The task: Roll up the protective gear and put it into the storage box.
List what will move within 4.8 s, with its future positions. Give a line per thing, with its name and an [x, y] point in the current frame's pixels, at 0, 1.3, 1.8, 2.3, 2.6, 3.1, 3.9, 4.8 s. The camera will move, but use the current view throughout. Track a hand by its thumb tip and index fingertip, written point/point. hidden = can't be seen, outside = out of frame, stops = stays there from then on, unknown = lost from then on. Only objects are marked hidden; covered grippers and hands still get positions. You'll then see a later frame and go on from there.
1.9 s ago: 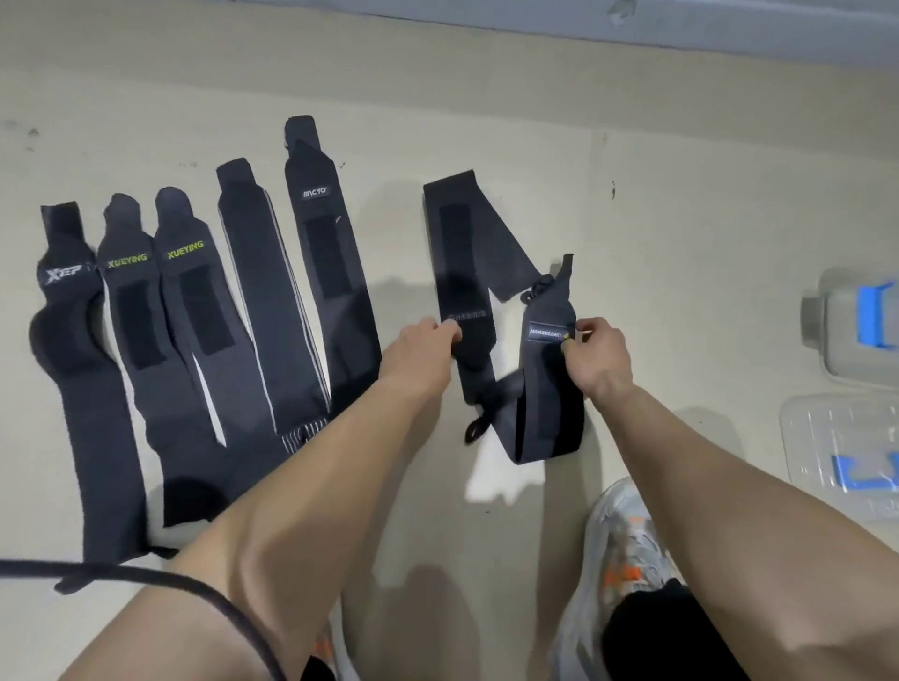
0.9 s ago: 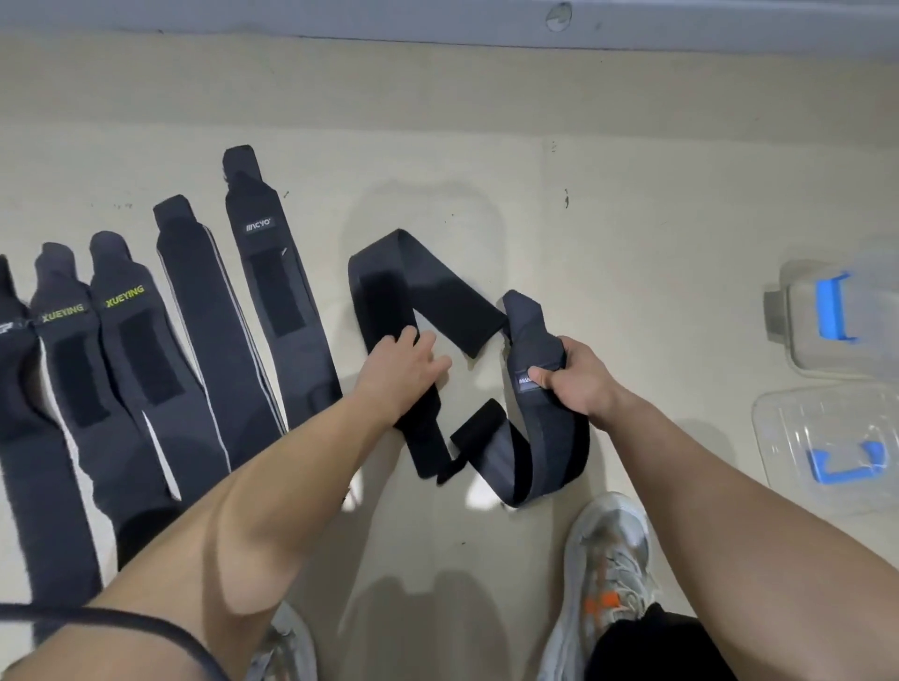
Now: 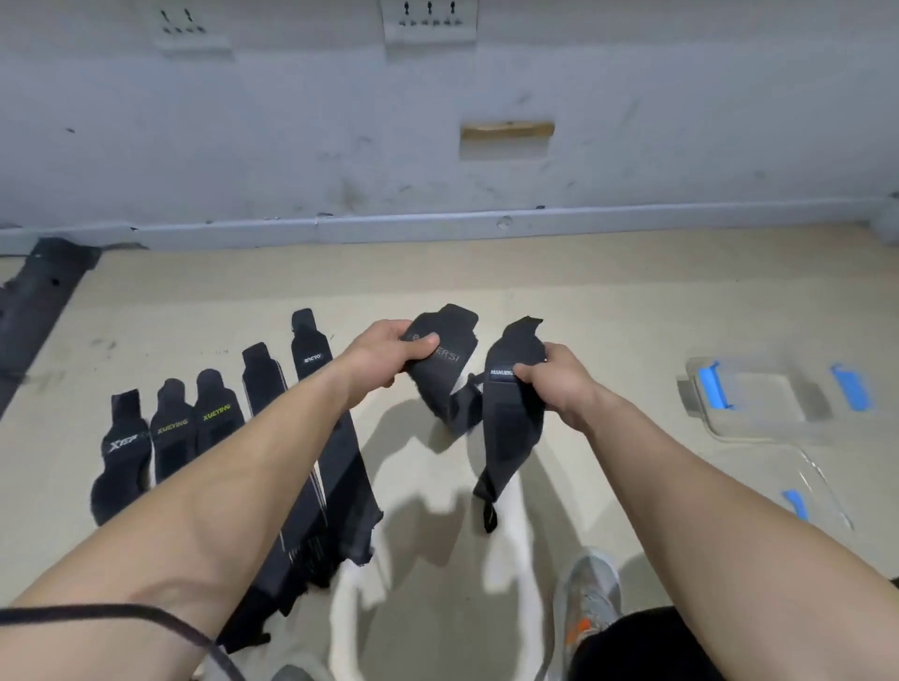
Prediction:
black wrist wrap with grey lettering: [442, 368] [418, 359] [419, 394] [403, 421] [402, 423] [390, 446] [450, 355] [388, 386]
left hand: [441, 338]/[428, 352] [409, 313]/[361, 312] [411, 303]/[376, 297] [357, 276]/[355, 267] [338, 289]/[332, 257] [292, 277]/[258, 245] [445, 448]/[450, 414] [358, 328]/[382, 331]
right hand: [518, 370]/[510, 362] [444, 293]/[423, 292] [426, 337]/[401, 323] [413, 390]/[374, 379] [415, 392]/[377, 382] [389, 404]/[353, 391] [479, 259]/[465, 239] [393, 342]/[397, 377]

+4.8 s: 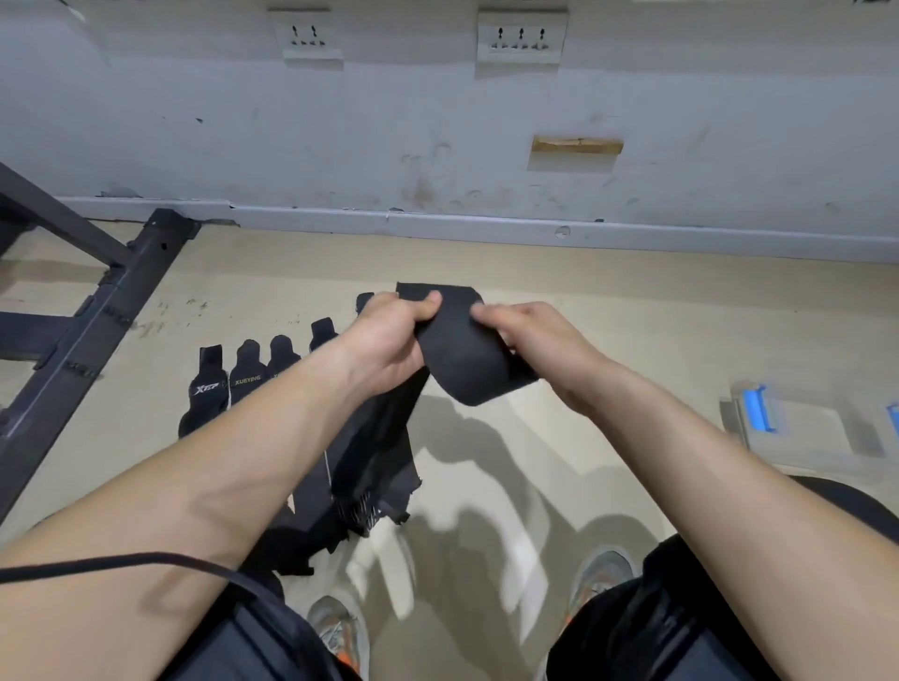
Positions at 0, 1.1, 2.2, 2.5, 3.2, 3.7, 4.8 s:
black wrist wrap with grey lettering: [461, 351] [435, 372] [505, 373] [517, 380] [515, 370] [528, 375] [545, 361]
black wrist wrap with grey stripes: hidden [431, 392] [473, 371] [487, 367] [480, 375] [493, 369] [513, 362]
left hand: [441, 301]/[458, 307] [418, 317]/[447, 286] [442, 269]/[453, 263] [468, 315]/[461, 288] [466, 306]/[447, 273] [448, 290]/[427, 215] [410, 302]/[423, 272]
right hand: [472, 313]/[469, 344] [492, 306]/[485, 353] [473, 294]/[478, 311] [478, 275]/[529, 314] [482, 284]/[473, 286] [487, 276]/[473, 283] [504, 276]/[494, 282]

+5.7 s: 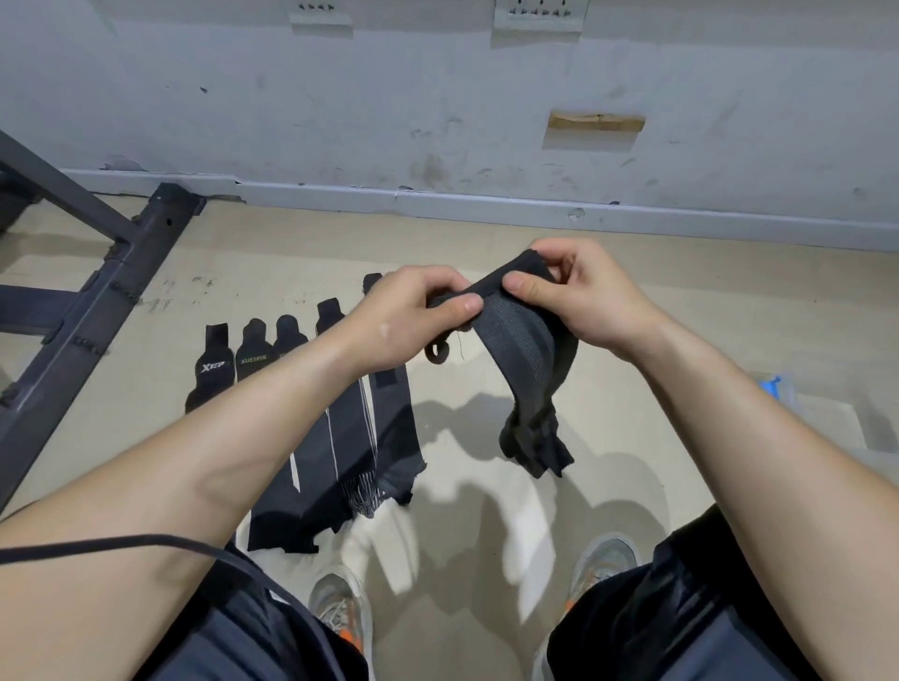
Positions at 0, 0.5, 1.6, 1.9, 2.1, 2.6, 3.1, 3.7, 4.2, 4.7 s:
black wrist wrap with grey lettering: [556, 368] [533, 386] [528, 357] [529, 362] [535, 360] [499, 263] [492, 275] [489, 266] [486, 273] [496, 274]
black wrist wrap with grey stripes: [525, 351] [498, 364] [489, 364] [487, 362] [496, 355] [489, 354] [484, 356] [487, 353] [486, 359] [478, 355]
left hand: [480, 300]/[478, 311] [446, 275]/[437, 268] [472, 278]/[471, 271] [483, 276]/[487, 268] [476, 261]/[468, 246] [478, 270]/[475, 260] [486, 289]/[484, 265] [482, 279]/[475, 262] [485, 294]/[473, 268] [482, 270]/[490, 281]
right hand: [504, 281]/[511, 289] [487, 275]/[510, 298] [505, 241]/[483, 273] [494, 262]/[494, 260] [494, 264]/[496, 253] [489, 272]/[489, 257] [493, 265]/[493, 263] [489, 282]/[508, 252] [491, 273]/[483, 265] [490, 289]/[488, 261]

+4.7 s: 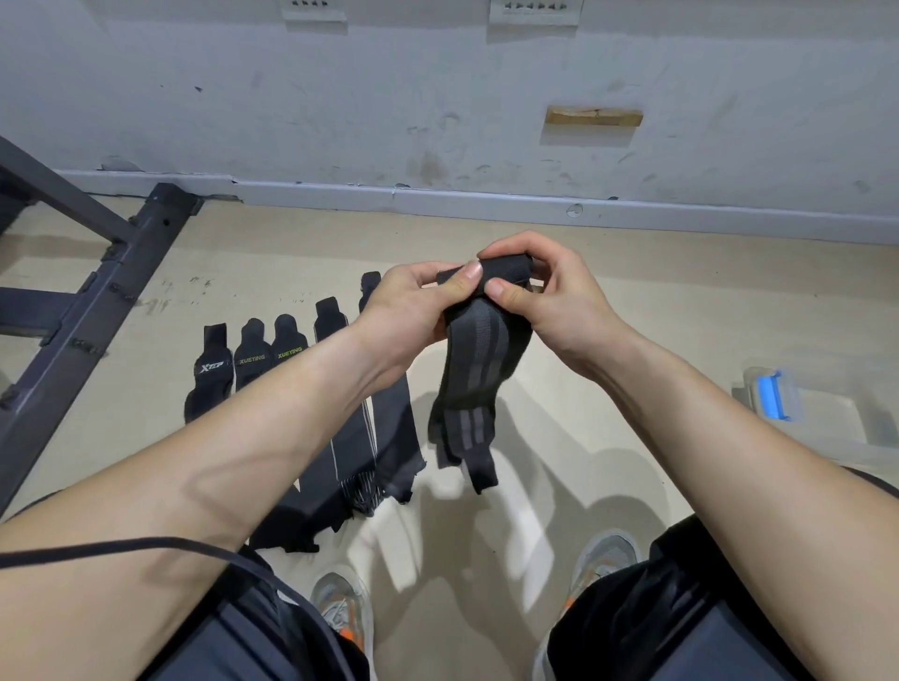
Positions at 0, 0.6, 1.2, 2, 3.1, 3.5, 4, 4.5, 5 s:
black wrist wrap with grey lettering: [492, 272] [476, 270] [480, 262] [488, 265] [474, 266] [475, 274] [477, 268] [473, 273] [481, 268]
black wrist wrap with grey stripes: [475, 354] [495, 349] [470, 350] [490, 351] [476, 345] [485, 353] [475, 348] [477, 364] [485, 353]
left hand: [477, 268]/[486, 279] [483, 296]/[469, 258] [477, 274]/[475, 272] [487, 282]/[495, 290] [473, 267]/[472, 274] [479, 300]/[465, 262] [471, 271]/[472, 276] [466, 277]/[446, 263] [477, 286]/[465, 258]
right hand: [486, 287]/[483, 259] [490, 246]/[480, 267] [486, 272]/[488, 250] [489, 264]/[492, 251] [484, 268]/[489, 260] [493, 256]/[481, 271] [485, 273]/[489, 254] [471, 272]/[480, 266] [498, 246]/[495, 258]

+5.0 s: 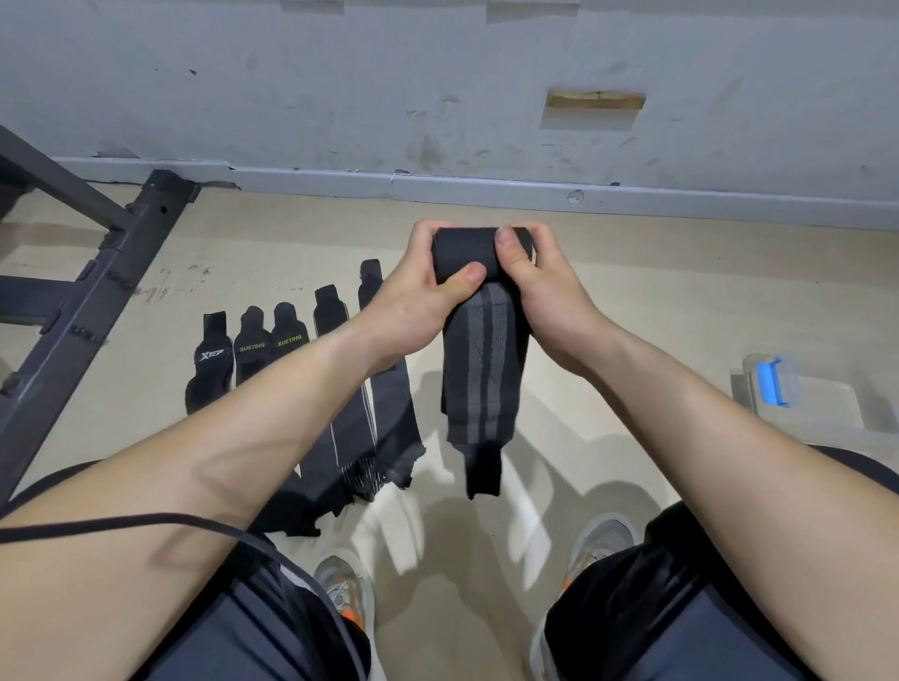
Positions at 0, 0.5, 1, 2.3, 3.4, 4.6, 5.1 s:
black wrist wrap with grey lettering: [479, 251] [473, 244] [474, 256] [470, 255] [464, 263] [453, 254] [443, 261]
black wrist wrap with grey stripes: [483, 337] [479, 326] [487, 335] [475, 324] [479, 322] [471, 295] [461, 297]
left hand: [475, 269]/[463, 241] [462, 241]/[480, 252] [481, 276]/[462, 247] [461, 257]/[466, 269] [471, 278]/[452, 241] [454, 264]/[429, 219] [449, 268]/[418, 229]
right hand: [496, 228]/[493, 241] [487, 238]/[495, 235] [492, 226]/[465, 258] [478, 261]/[480, 247] [480, 241]/[471, 253] [468, 288]/[464, 298] [456, 300]/[457, 312]

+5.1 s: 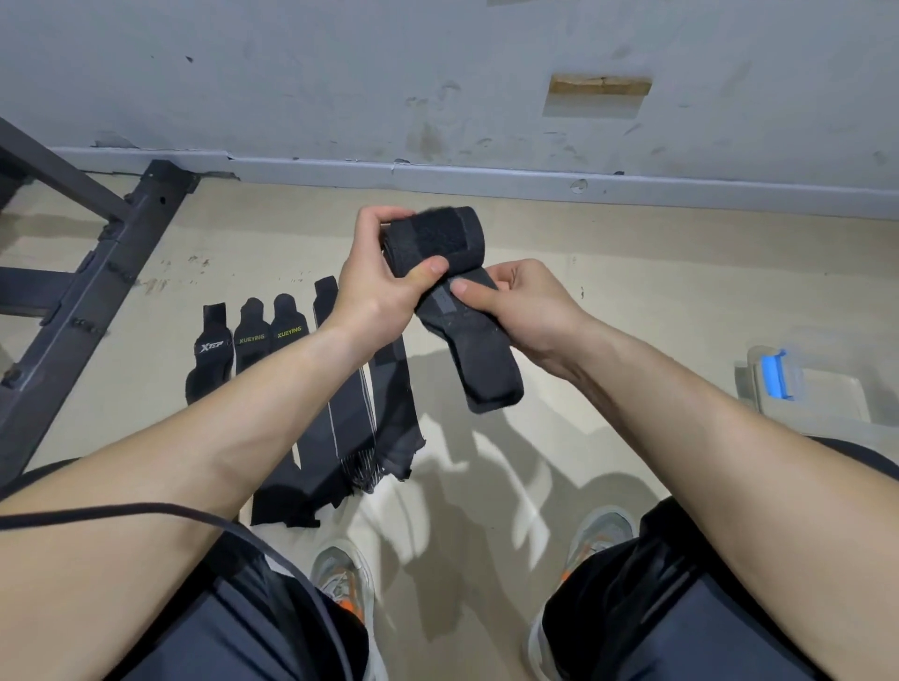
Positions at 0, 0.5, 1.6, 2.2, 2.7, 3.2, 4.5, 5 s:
black wrist wrap with grey lettering: [440, 250] [482, 262] [431, 259] [480, 284] [475, 295] [464, 286] [464, 285] [480, 289]
black wrist wrap with grey stripes: [458, 288] [492, 276] [440, 275] [480, 282] [475, 291] [464, 284] [464, 285] [480, 289]
left hand: [445, 258]/[414, 217] [483, 282]/[466, 221] [426, 239]/[402, 231] [462, 232]/[489, 243] [485, 282]/[483, 251] [466, 268]/[463, 241] [458, 232]/[469, 246] [474, 248]/[475, 254]
right hand: [453, 290]/[455, 303] [516, 202]/[452, 264] [468, 297]/[440, 274] [487, 256]/[492, 254] [480, 246]/[497, 254] [499, 240]/[485, 222] [482, 260]/[493, 262] [493, 232]/[484, 249]

